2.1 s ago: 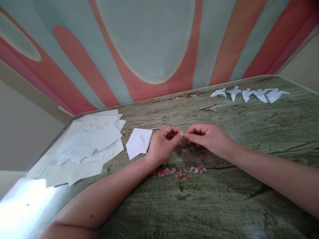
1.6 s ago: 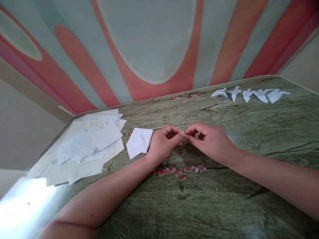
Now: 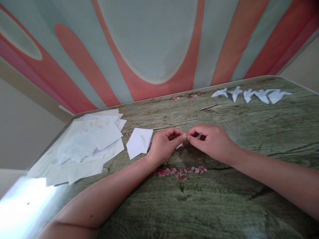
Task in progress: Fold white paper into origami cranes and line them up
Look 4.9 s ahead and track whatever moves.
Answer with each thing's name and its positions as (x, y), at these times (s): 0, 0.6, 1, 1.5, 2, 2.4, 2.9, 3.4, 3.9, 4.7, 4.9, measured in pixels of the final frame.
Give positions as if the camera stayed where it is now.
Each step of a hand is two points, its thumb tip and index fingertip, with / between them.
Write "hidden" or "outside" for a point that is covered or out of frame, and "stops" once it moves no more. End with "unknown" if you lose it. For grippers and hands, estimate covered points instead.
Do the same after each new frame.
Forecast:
left hand: (187, 137)/(185, 138) (185, 135)/(182, 129) (184, 135)/(182, 129) (187, 139)/(185, 135) (188, 139)/(187, 139) (186, 139)/(185, 139) (187, 139)/(186, 141) (188, 140)/(185, 141) (186, 139)/(184, 139) (185, 134)/(182, 135) (186, 134)/(183, 135)
right hand: (190, 137)/(189, 141) (189, 132)/(185, 135) (187, 134)/(186, 135) (187, 133)/(186, 133) (189, 133)/(188, 137) (188, 136)/(185, 135) (191, 137)/(189, 137) (190, 137)/(190, 141) (190, 138)/(187, 141) (187, 135)/(188, 136) (188, 135)/(188, 139)

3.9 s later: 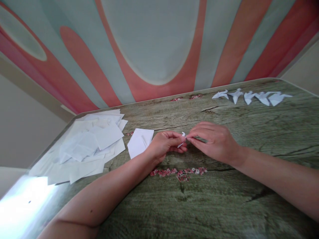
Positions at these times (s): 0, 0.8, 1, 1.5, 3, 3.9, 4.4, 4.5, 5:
small white paper crane: (183, 138) (182, 134) (182, 135) (182, 134) (187, 135) (185, 135) (186, 141) (186, 139) (192, 129)
left hand: (187, 139)/(185, 140) (186, 135)/(183, 135) (187, 135)/(184, 136) (186, 135)/(183, 136) (186, 141)/(186, 131) (188, 136)/(188, 141) (190, 137)/(187, 145) (190, 136)/(188, 144) (190, 136)/(190, 132)
right hand: (191, 139)/(188, 142) (188, 136)/(189, 137) (188, 136)/(189, 140) (187, 137)/(187, 139) (189, 133)/(188, 136) (187, 135)/(187, 137) (187, 139)/(188, 143) (187, 138)/(188, 142) (195, 126)/(194, 129)

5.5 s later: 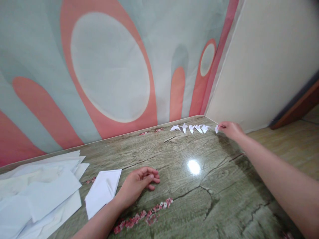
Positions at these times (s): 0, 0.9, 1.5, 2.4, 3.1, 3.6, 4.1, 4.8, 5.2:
small white paper crane: (217, 129) (213, 130) (168, 173) (159, 172) (159, 175) (158, 174) (160, 177) stops
left hand: (157, 175)/(158, 176) (156, 175)/(158, 176) (159, 178)/(158, 168) (161, 177)/(159, 177) (160, 177)/(157, 175) (158, 174)/(154, 175) (161, 177)/(158, 178) stops
right hand: (216, 127)/(216, 124) (215, 130)/(215, 130) (170, 168)/(172, 171) (162, 177)/(164, 179) (163, 178)/(164, 181) (163, 176)/(162, 178) (162, 181)/(160, 184) (161, 183)/(164, 187) (163, 182)/(166, 188)

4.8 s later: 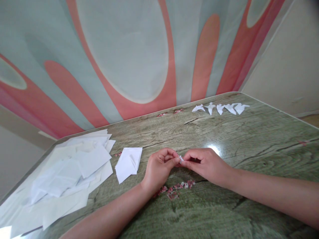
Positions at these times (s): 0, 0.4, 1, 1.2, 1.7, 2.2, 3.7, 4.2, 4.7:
small white paper crane: (181, 159) (182, 159) (182, 158) (183, 159) (180, 152) (180, 151) (181, 161) (184, 159) (186, 160)
left hand: (181, 159)/(178, 159) (183, 159)/(179, 160) (183, 158)/(178, 159) (184, 160)/(180, 160) (176, 157)/(180, 158) (178, 161)/(179, 162) (186, 164)/(183, 157) (184, 165)/(184, 165) (180, 162)/(182, 163)
right hand: (182, 163)/(185, 167) (184, 162)/(188, 168) (184, 162)/(187, 168) (185, 162)/(190, 171) (189, 153)/(184, 151) (188, 155)/(185, 155) (184, 159)/(184, 160) (184, 160)/(186, 162) (187, 158)/(188, 162)

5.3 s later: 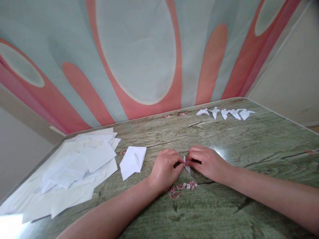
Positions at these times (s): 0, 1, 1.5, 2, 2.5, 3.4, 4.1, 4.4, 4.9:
small white paper crane: (186, 165) (238, 113) (258, 117) (258, 116) (257, 117) (259, 117) (254, 117) (250, 113) (244, 113)
right hand: (186, 164)/(189, 165) (240, 111)/(239, 113) (260, 116)/(259, 117) (259, 115)/(260, 114) (258, 116)/(259, 117) (259, 117)/(256, 115) (257, 116)/(256, 116) (259, 118)/(259, 119) (246, 113)/(249, 114)

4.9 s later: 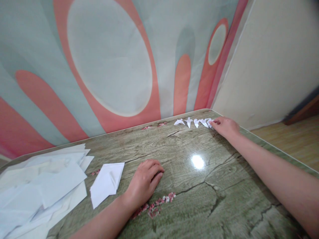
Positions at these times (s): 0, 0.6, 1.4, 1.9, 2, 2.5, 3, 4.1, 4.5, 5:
small white paper crane: (211, 123) (171, 154) (161, 169) (162, 166) (162, 167) (162, 168) (162, 168) (162, 165) (162, 167) (159, 169)
left hand: (162, 174)/(165, 173) (158, 167)/(162, 168) (161, 173)/(157, 167) (160, 171)/(158, 169) (161, 171)/(159, 172) (161, 171)/(159, 175) (162, 173)/(161, 173) (160, 170)/(159, 170) (161, 170)/(160, 169) (160, 172)/(157, 169)
right hand: (212, 123)/(214, 124) (171, 153)/(172, 154) (161, 170)/(158, 170) (160, 171)/(160, 170) (161, 171)/(160, 170) (163, 172)/(159, 171) (163, 171)/(159, 169) (162, 168)/(160, 165) (165, 167)/(163, 169) (161, 167)/(161, 169)

